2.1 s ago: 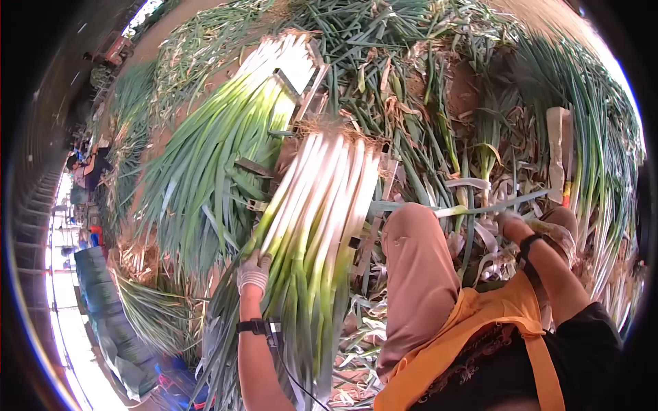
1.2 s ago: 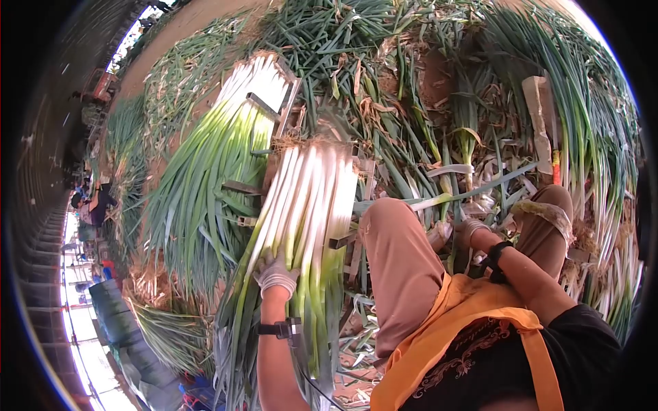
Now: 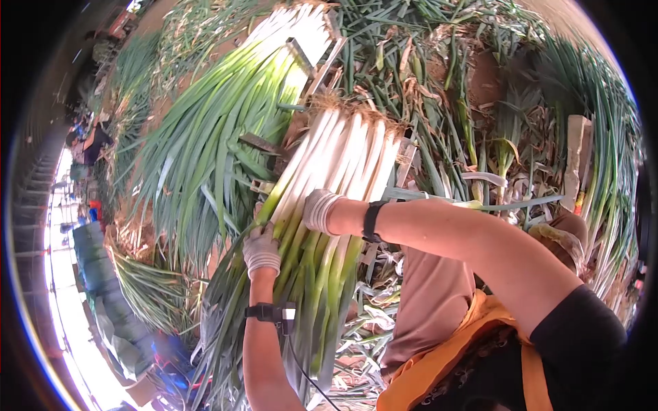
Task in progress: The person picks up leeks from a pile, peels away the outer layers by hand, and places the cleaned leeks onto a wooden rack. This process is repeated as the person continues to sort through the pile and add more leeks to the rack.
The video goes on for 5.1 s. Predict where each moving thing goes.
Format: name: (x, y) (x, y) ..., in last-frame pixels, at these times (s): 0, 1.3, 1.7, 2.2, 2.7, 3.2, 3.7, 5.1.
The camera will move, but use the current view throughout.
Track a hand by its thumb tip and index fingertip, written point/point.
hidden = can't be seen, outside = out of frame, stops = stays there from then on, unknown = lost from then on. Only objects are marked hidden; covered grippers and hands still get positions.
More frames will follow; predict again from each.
long leek with white stalk and green leaves: (469, 139) (469, 139) (469, 139) (475, 140) (517, 100) (487, 190) (520, 169) (582, 156)
left hand: (274, 242)/(269, 223) (413, 144)/(402, 134) (486, 121)/(481, 119) (474, 113)/(467, 112) (483, 119)/(480, 118) (500, 189)/(497, 192) (568, 170)/(566, 171) unknown
right hand: (325, 221)/(320, 219) (459, 292)/(457, 289) (483, 189)/(486, 181) (477, 176)/(485, 182) (531, 152)/(526, 157) (489, 244)/(488, 250) (529, 273)/(524, 257) (564, 334)/(562, 322)

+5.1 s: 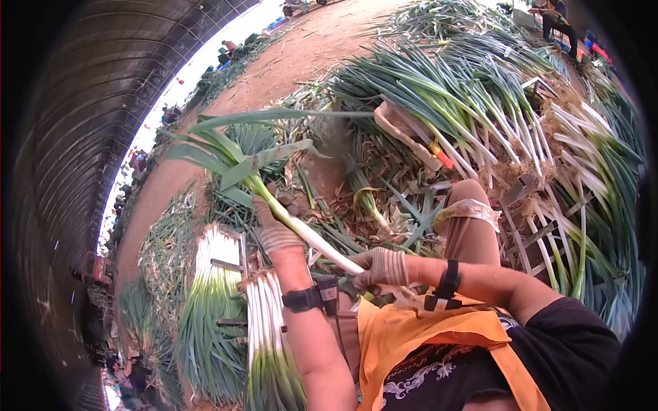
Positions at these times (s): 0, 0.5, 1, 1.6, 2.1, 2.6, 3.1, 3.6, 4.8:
long leek with white stalk and green leaves: (278, 210) (297, 210) (298, 160) (292, 212) (285, 205) (254, 249) (256, 250) (220, 250) (229, 257)
left hand: (254, 199)/(271, 190) (311, 211)/(315, 208) (343, 245)/(342, 235) (305, 223)/(311, 222) (340, 258)/(343, 258) (258, 241)/(259, 220) (260, 235)/(259, 220) (215, 229)/(215, 227) (211, 238)/(218, 242)
right hand: (356, 282)/(348, 279) (379, 261)/(368, 247) (377, 219)/(367, 214) (373, 264)/(364, 248) (376, 278)/(363, 261) (357, 283)/(340, 263) (347, 258)/(344, 255) (372, 253)/(357, 232) (380, 279)/(380, 273)

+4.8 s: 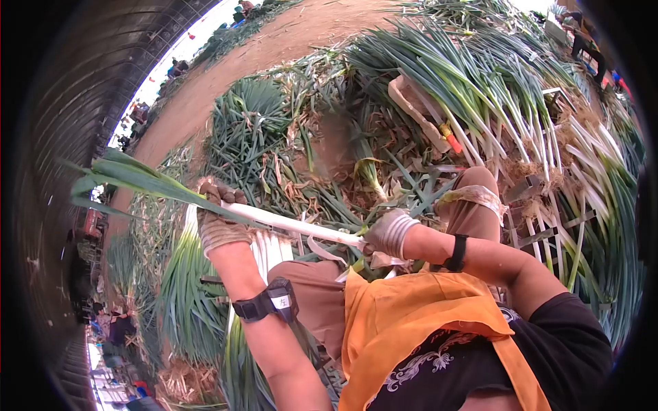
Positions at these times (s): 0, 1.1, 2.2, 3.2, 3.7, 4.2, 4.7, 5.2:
long leek with white stalk and green leaves: (221, 208) (209, 208) (232, 227) (221, 261) (244, 280) (271, 313) (289, 308) (266, 315)
left hand: (203, 185)/(211, 190) (208, 197)/(201, 193) (203, 210)/(210, 213) (210, 259)/(218, 239) (175, 300)/(179, 284) (213, 388)/(213, 381) outside (286, 307)/(273, 291)
right hand: (376, 251)/(378, 244) (370, 235)/(365, 225) (410, 263)/(405, 260) (369, 257)/(355, 244) (377, 233)/(371, 225) (346, 216)/(342, 212) (350, 223)/(347, 218) (336, 224)/(332, 218)

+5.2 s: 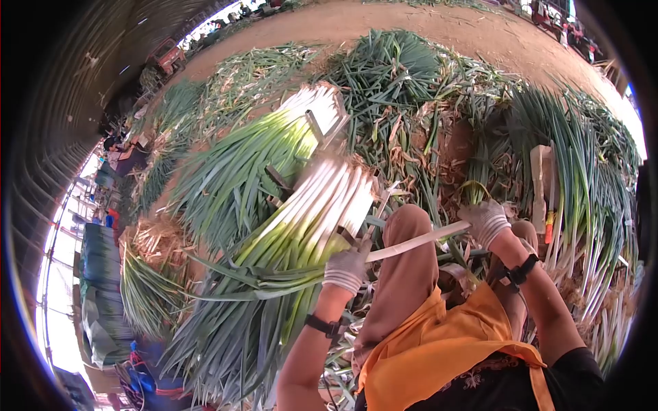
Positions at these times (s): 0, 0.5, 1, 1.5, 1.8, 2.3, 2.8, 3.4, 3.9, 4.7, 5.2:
long leek with white stalk and green leaves: (355, 260) (254, 225) (277, 216) (297, 217) (300, 215) (300, 214) (298, 215) (296, 224) (296, 224) hidden hidden
left hand: (364, 261)/(365, 238) (256, 244)/(247, 242) (273, 240)/(264, 240) (296, 231)/(289, 229) (297, 232)/(290, 230) (292, 238)/(286, 237) (293, 240)/(288, 240) (289, 252)/(280, 251) (292, 261)/(281, 246) (305, 252)/(288, 234) (297, 252)/(290, 238)
right hand: (467, 225)/(467, 217) (476, 186)/(474, 181) (311, 227)/(304, 219) (323, 223)/(318, 219) (322, 223)/(318, 221) (317, 214)/(317, 215) (320, 209)/(317, 206) (320, 208)/(319, 207) (323, 212)/(321, 210) (317, 239)/(315, 234) (317, 239)/(316, 237)

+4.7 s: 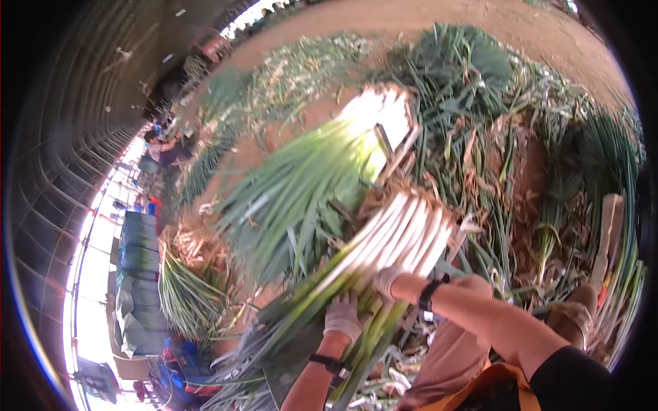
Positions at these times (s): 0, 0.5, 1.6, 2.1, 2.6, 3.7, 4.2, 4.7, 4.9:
left hand: (370, 315)/(352, 291) (359, 308)/(353, 290) (375, 315)/(353, 290) (356, 395)/(329, 376) (313, 390)/(291, 380) (363, 394)/(354, 386) (345, 385)/(348, 379) (338, 373)/(343, 370) (359, 391)/(356, 381)
right hand: (384, 298)/(382, 289) (384, 297)/(382, 294) (425, 302)/(419, 290) (518, 313)/(518, 310) (519, 319)/(521, 310) (526, 327)/(525, 319) (526, 332)/(528, 326) (526, 332)/(528, 324) (524, 326)/(525, 318)

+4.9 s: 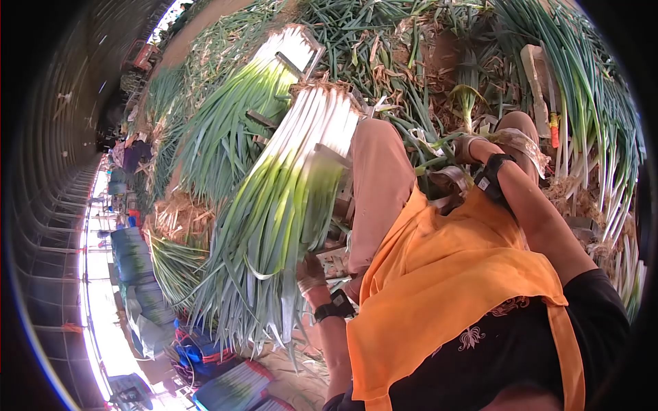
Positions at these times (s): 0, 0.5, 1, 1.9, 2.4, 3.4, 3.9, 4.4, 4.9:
left hand: (313, 262)/(309, 254) (280, 257)/(277, 262) (281, 265)/(274, 264) (293, 282)/(291, 272) (299, 268)/(300, 262) (273, 265)/(270, 265) (284, 243)/(275, 238) (289, 185)/(271, 171) (289, 178)/(270, 168)
right hand: (454, 160)/(455, 155) (455, 161)/(457, 157) (456, 166)/(461, 159) (450, 169)/(453, 164) (459, 167)/(458, 165) (450, 172)/(455, 165) (451, 171)/(452, 165) (465, 177)/(468, 175) (365, 103)/(364, 103)

